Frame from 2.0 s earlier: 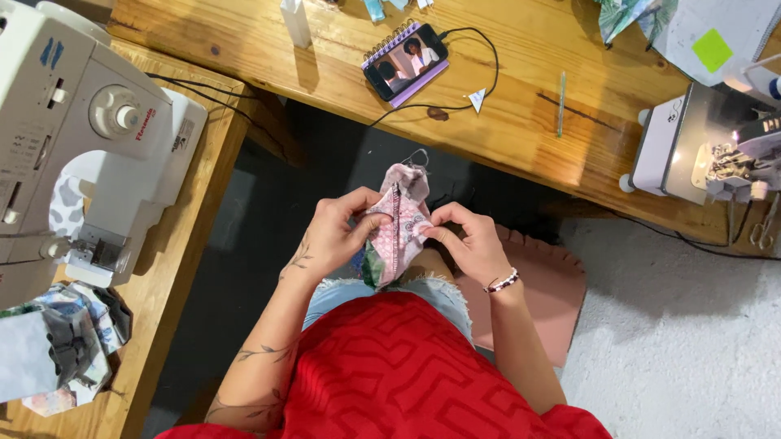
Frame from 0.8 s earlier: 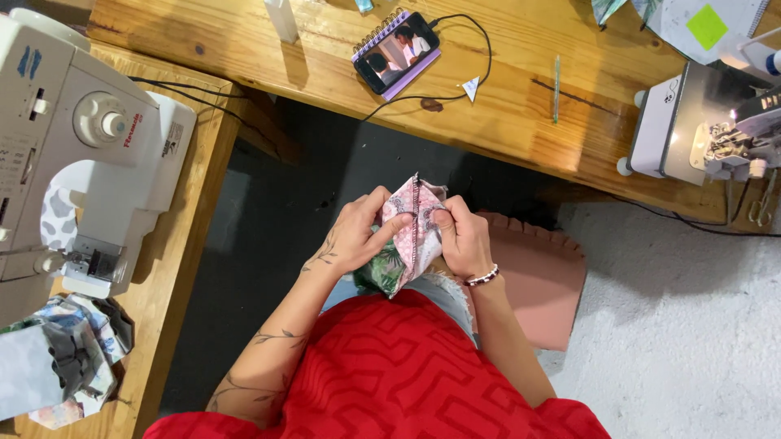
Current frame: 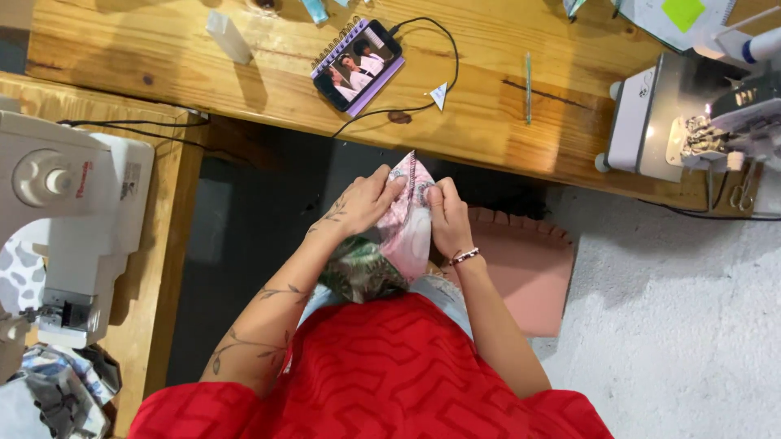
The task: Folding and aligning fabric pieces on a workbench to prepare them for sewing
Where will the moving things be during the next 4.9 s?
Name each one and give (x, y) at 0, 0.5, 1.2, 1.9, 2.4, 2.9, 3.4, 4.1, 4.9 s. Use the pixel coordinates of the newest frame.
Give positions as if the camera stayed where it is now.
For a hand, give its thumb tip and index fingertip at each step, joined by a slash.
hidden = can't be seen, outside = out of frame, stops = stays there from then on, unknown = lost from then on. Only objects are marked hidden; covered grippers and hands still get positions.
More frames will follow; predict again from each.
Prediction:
pink and green patterned fabric pouch: (390, 237) (423, 186) (440, 166) (435, 167) (443, 162) (446, 167) (441, 168) (447, 165) (461, 152)
left hand: (401, 179)/(388, 192) (422, 142)/(420, 145) (440, 121)/(427, 131) (442, 123)/(440, 124) (462, 126)/(455, 126) (454, 128)/(450, 133) (447, 118)/(438, 129) (486, 166)/(462, 136) (488, 175)/(455, 137)
right hand: (434, 187)/(433, 196) (459, 143)/(458, 152) (464, 140)/(460, 143) (464, 127)/(456, 137) (464, 125)/(458, 128) (474, 121)/(469, 127) (455, 126)/(460, 132) (451, 126)/(465, 131) (447, 100)/(449, 93)

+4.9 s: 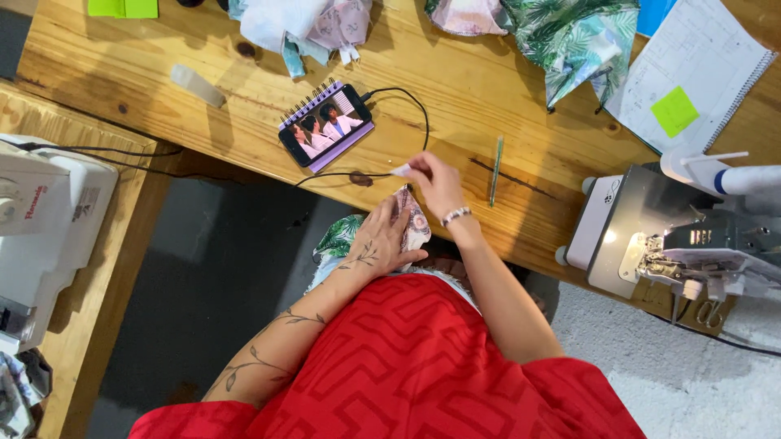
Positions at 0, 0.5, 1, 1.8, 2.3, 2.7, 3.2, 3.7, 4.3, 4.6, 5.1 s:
pink and green patterned fabric pouch: (408, 228) (402, 232) (403, 235) (404, 237) (386, 236) stops
small white paper triangle: (402, 171) (396, 196) (397, 193) (398, 193) hidden hidden hidden hidden hidden hidden hidden
left hand: (428, 258)/(406, 211) (419, 254)/(397, 214) (433, 262)/(404, 204) (425, 269)/(401, 206) (399, 194)/(404, 186) (395, 195)/(403, 191) (395, 198)/(404, 195) (391, 200)/(401, 199) (389, 200)/(398, 203) (387, 203)/(395, 204) (387, 197)/(396, 201)
right hand: (403, 174)/(406, 167) (402, 197)/(401, 192) (403, 195)/(403, 191) (406, 203)/(400, 194) (406, 205)/(403, 200) (406, 206)/(402, 200) (404, 203)/(403, 199) (400, 201)/(414, 195) (405, 207)/(404, 199) stops

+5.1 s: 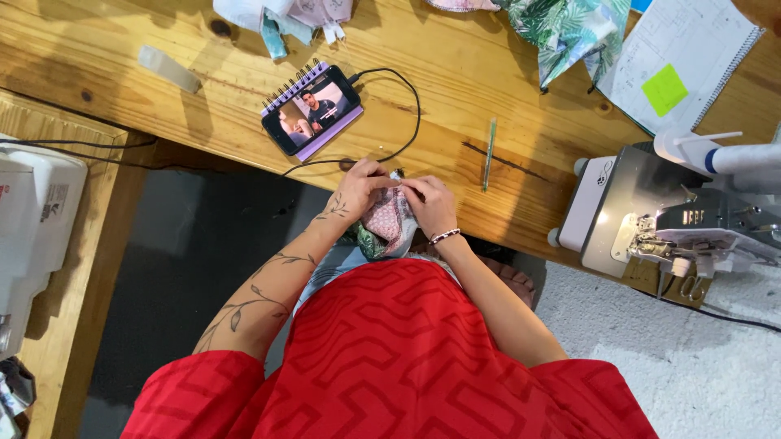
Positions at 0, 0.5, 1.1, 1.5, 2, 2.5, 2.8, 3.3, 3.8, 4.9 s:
slim green pen: (489, 154) (489, 154) (489, 154) (489, 154) (489, 154) (489, 154) (489, 154) (489, 154) (489, 154) (424, 209)
right hand: (404, 187)/(400, 181) (403, 187)/(401, 182) (402, 186)/(401, 182) (400, 186)/(400, 180) (445, 167)/(453, 159) (398, 194)/(394, 188) (398, 193)/(394, 188) (398, 191)/(396, 187) (449, 158)/(456, 151) (409, 207)/(408, 200)

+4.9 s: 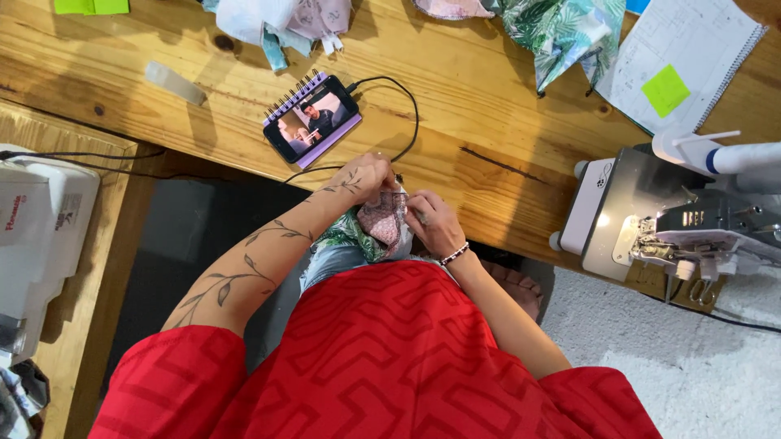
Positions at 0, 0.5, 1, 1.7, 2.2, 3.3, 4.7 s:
pink and green patterned fabric pouch: (379, 224) (379, 226) (378, 225) (378, 226) (378, 226) (388, 223) (270, 312)
slim green pen: (415, 212) (409, 211) (412, 204) (406, 211) (406, 211) (453, 154) (450, 169)
left hand: (376, 199)/(392, 189) (377, 195)/(392, 190) (380, 191)/(392, 190) (385, 184)/(391, 191) (385, 189)/(392, 192) (385, 212)/(378, 191) (261, 357)/(267, 354)
right hand: (406, 211)/(405, 205) (398, 212)/(397, 204) (405, 209)/(407, 201) (392, 209)/(392, 201) (391, 209)/(390, 200) (441, 180)/(445, 171) (301, 292)/(292, 281)

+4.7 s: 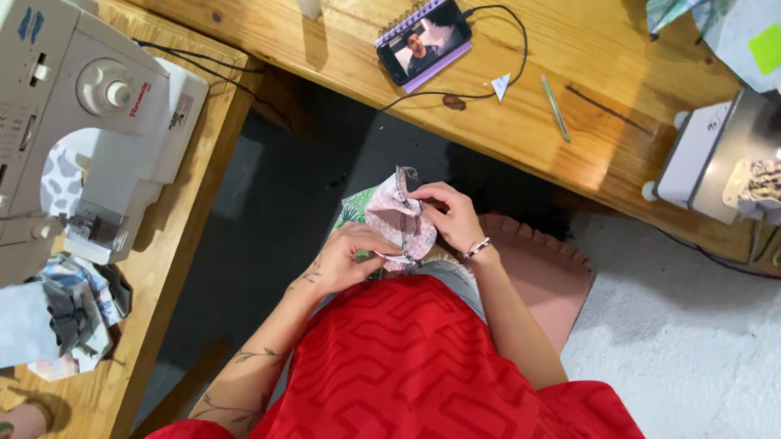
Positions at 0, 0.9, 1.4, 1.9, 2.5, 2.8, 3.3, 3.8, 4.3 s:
pink and green patterned fabric pouch: (394, 219) (421, 222) (458, 178) (473, 159) (481, 160) stops
left hand: (389, 259)/(399, 254) (412, 182)/(417, 183) (455, 139)/(457, 143) (475, 115)/(470, 118) (476, 132)/(471, 139) (491, 130)/(485, 134) (477, 147)/(463, 161) (493, 146)/(481, 156) (481, 145)/(469, 147)
right hand: (418, 207)/(410, 195) (440, 189)/(438, 188) (480, 148)/(478, 150) (489, 128)/(485, 135) (497, 133)/(495, 140) (496, 137)/(494, 143) (488, 143)/(489, 148) (500, 148)/(494, 154) (498, 138)/(499, 140)

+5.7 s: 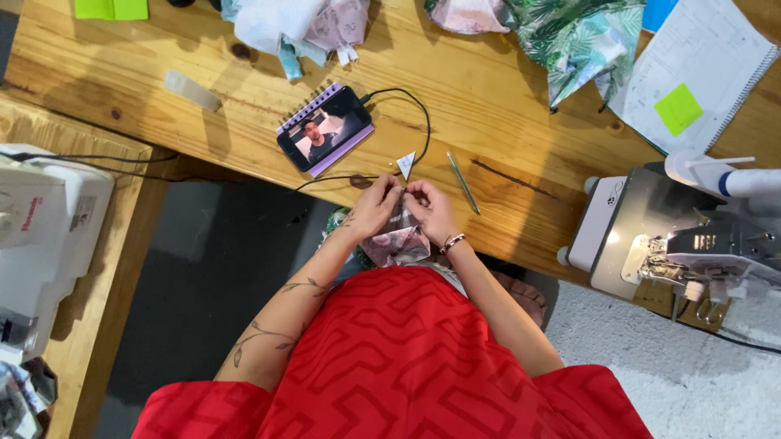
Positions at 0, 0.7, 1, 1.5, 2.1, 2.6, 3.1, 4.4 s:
left hand: (400, 188)/(400, 188) (397, 187)/(399, 188) (400, 186)/(400, 188) (402, 201)/(398, 189) (405, 195)/(400, 189) (404, 190)/(402, 192) (389, 198)/(385, 188) (390, 214)/(387, 200)
right hand: (404, 197)/(405, 190) (402, 204)/(415, 195) (399, 205)/(405, 196) (401, 200)/(404, 194) (404, 198)/(407, 194) (404, 199)/(407, 193) (411, 210)/(424, 203) (403, 175)/(397, 162)

